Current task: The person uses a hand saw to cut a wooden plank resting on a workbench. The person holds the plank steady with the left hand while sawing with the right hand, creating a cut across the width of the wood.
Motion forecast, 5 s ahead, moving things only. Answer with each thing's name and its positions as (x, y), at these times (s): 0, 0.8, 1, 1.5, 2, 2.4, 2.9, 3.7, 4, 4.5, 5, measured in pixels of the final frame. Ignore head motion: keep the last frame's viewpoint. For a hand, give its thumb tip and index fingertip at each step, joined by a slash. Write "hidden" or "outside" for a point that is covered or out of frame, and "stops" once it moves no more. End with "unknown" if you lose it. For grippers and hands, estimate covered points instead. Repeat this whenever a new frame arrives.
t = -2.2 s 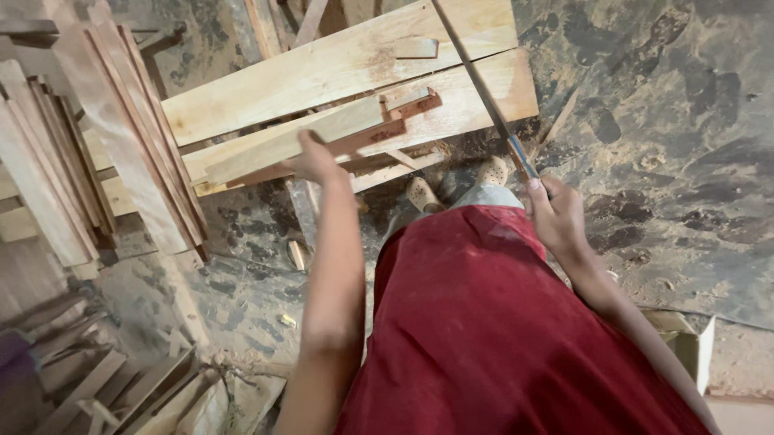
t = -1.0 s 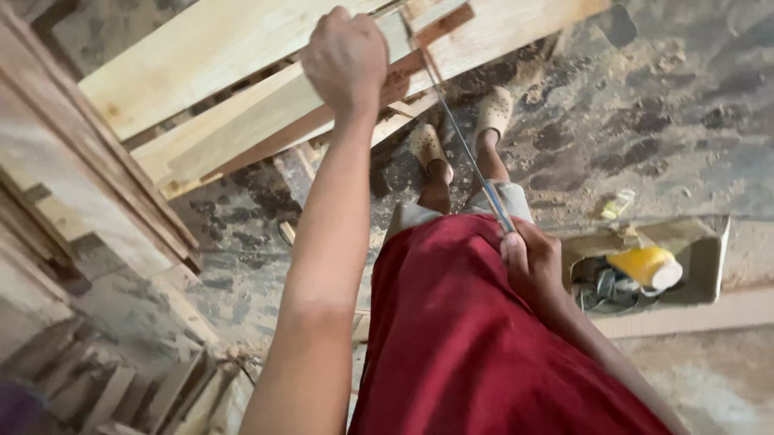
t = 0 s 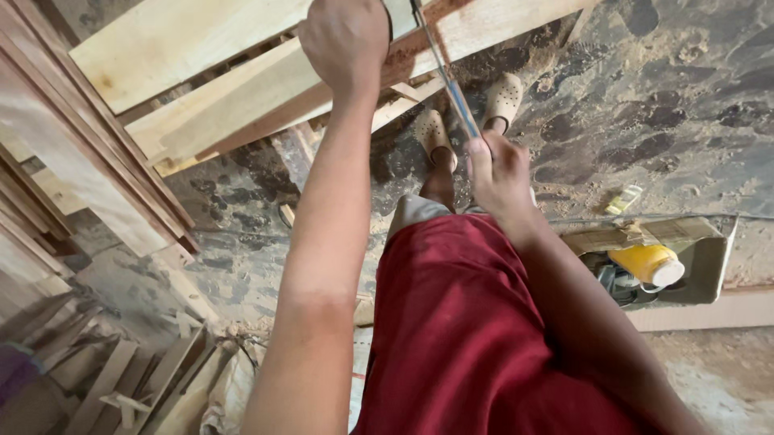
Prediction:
hand saw with orange and black handle: (443, 66) (459, 106) (479, 77) (484, 101) (467, 83) (463, 68) (647, 28) (568, 2) outside (554, 7) outside
pale wooden plank with notched ends: (284, 97) (289, 100) (287, 96) (288, 92) (291, 93) (292, 93) (321, 85) (326, 97) (323, 99) (171, 73) (393, 68)
right hand: (487, 155)/(481, 163) (498, 192)/(490, 197) (525, 140)/(495, 163) (547, 152)/(511, 175) (537, 146)/(502, 165) (527, 131)/(489, 147) (710, 114)/(656, 141) (655, 82)/(635, 118) (653, 69)/(625, 99) (618, 99)/(616, 115) (697, 136)/(672, 145)

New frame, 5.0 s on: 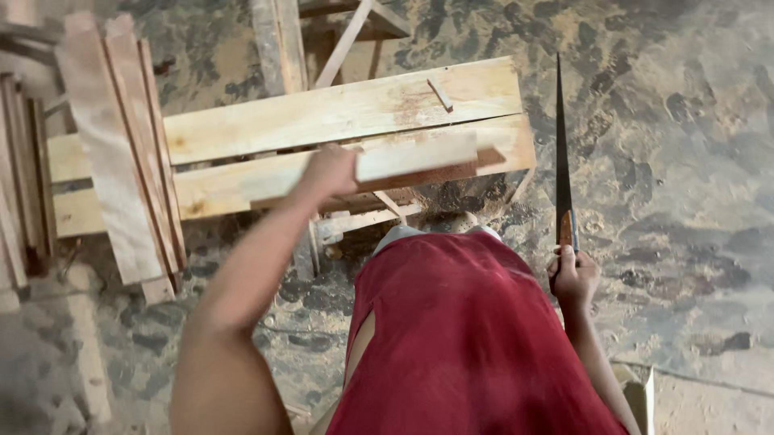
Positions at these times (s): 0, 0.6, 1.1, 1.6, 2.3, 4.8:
hand saw with orange and black handle: (562, 169) (527, 191) (519, 173) (481, 153) (489, 203) (429, 196)
pale wooden plank with notched ends: (381, 167) (389, 167) (389, 167) (345, 160) (348, 155) hidden
small wooden offcut: (440, 94) (441, 88) (225, 56) hidden hidden hidden
left hand: (348, 181)/(357, 158) (444, 94)/(447, 92) (313, 53)/(306, 34) (352, 163)/(357, 140) (361, 175)/(365, 140) unknown
right hand: (567, 246)/(554, 253) (523, 272)/(504, 281) (504, 256)/(500, 267) (471, 233)/(468, 247) (493, 272)/(477, 282) (439, 242)/(424, 264)

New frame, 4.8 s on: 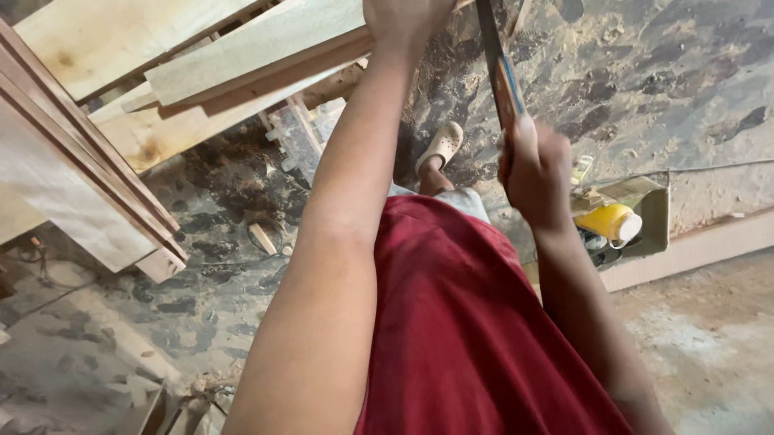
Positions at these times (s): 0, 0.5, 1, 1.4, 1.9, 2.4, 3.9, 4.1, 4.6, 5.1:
hand saw with orange and black handle: (496, 60) (499, 54) (489, 58) (491, 45) (494, 22) (497, 41) (512, 84) (516, 95) (514, 103) (510, 91)
pale wooden plank with notched ends: hidden hidden (300, 53) (303, 43) (330, 23) (322, 24) (342, 46) (339, 47) (337, 58) (332, 58)
right hand: (527, 127)/(503, 163) (532, 119)/(504, 151) (517, 138)/(496, 170) (480, 149)/(485, 138) (505, 127)/(497, 146) (528, 167)/(510, 183) (546, 176)/(525, 204) (551, 192)/(525, 216) (549, 183)/(528, 214) (547, 170)/(527, 199)

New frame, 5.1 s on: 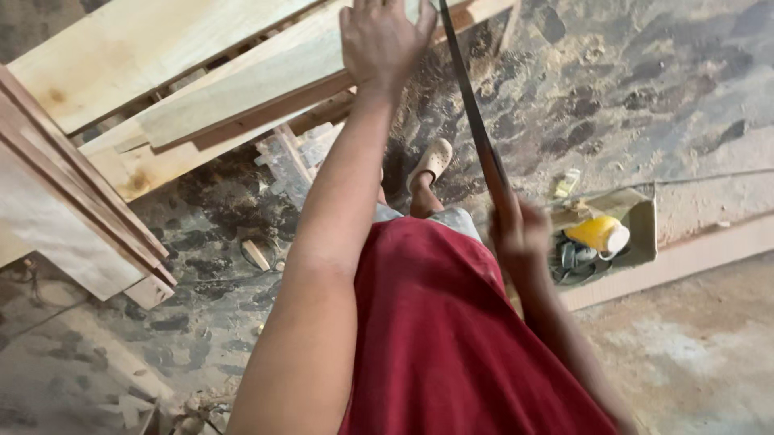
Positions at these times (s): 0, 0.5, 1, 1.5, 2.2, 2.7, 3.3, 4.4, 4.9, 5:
hand saw with orange and black handle: (473, 115) (471, 113) (459, 78) (458, 65) (473, 126) (475, 141) (464, 115) (461, 84) (460, 71) (467, 130)
pale wooden plank with notched ends: (294, 80) (292, 75) (289, 75) (288, 68) (286, 66) (286, 67) (288, 75) stops
right hand: (509, 195)/(492, 222) (503, 194)/(489, 215) (486, 166)/(482, 187) (489, 160)/(475, 187) (511, 237)/(495, 256) (511, 243)/(497, 258) (498, 203)/(481, 221) (492, 172)/(480, 200) (494, 170)/(481, 198) (508, 236)/(493, 254)

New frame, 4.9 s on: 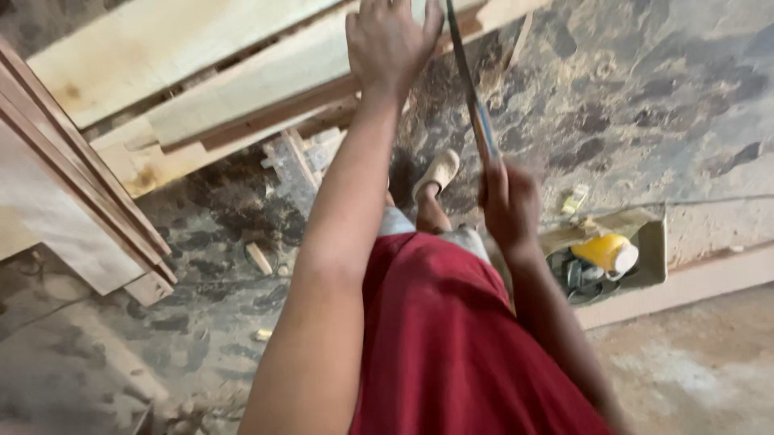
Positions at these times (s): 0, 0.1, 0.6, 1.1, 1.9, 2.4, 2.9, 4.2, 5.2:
hand saw with orange and black handle: (468, 85) (474, 141) (472, 146) (476, 141) (454, 67) (454, 81) (466, 82) (537, 106) (522, 170)
pale wooden plank with notched ends: (300, 77) (302, 83) (291, 73) (301, 72) (301, 88) (294, 80) (286, 87) (297, 78) (271, 110)
left hand: (429, 4)/(400, 3) (433, 3)/outside (428, 3)/outside (425, 3)/(395, 6) (425, 7)/(394, 7) outside (420, 6)/(387, 4) (435, 14)/(407, 9) outside
right hand: (499, 180)/(486, 208) (512, 245)/(497, 263) (509, 255)/(496, 268) (511, 242)/(495, 251) (483, 160)/(474, 179) (479, 169)/(476, 186) (498, 176)/(490, 197) (550, 203)/(531, 225) (495, 266)/(480, 268)

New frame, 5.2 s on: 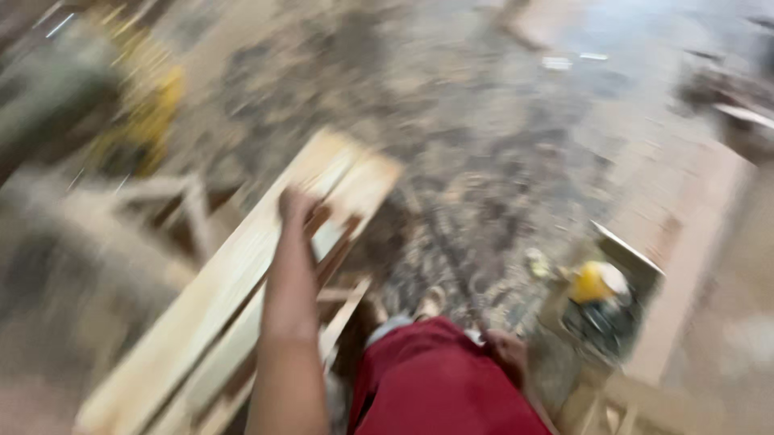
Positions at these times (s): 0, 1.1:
hand saw with orange and black handle: (447, 248) (326, 178)
left hand: (320, 199)/(307, 194) (367, 264)/(361, 245)
right hand: (491, 328)/(485, 339) (379, 200)/(381, 188)

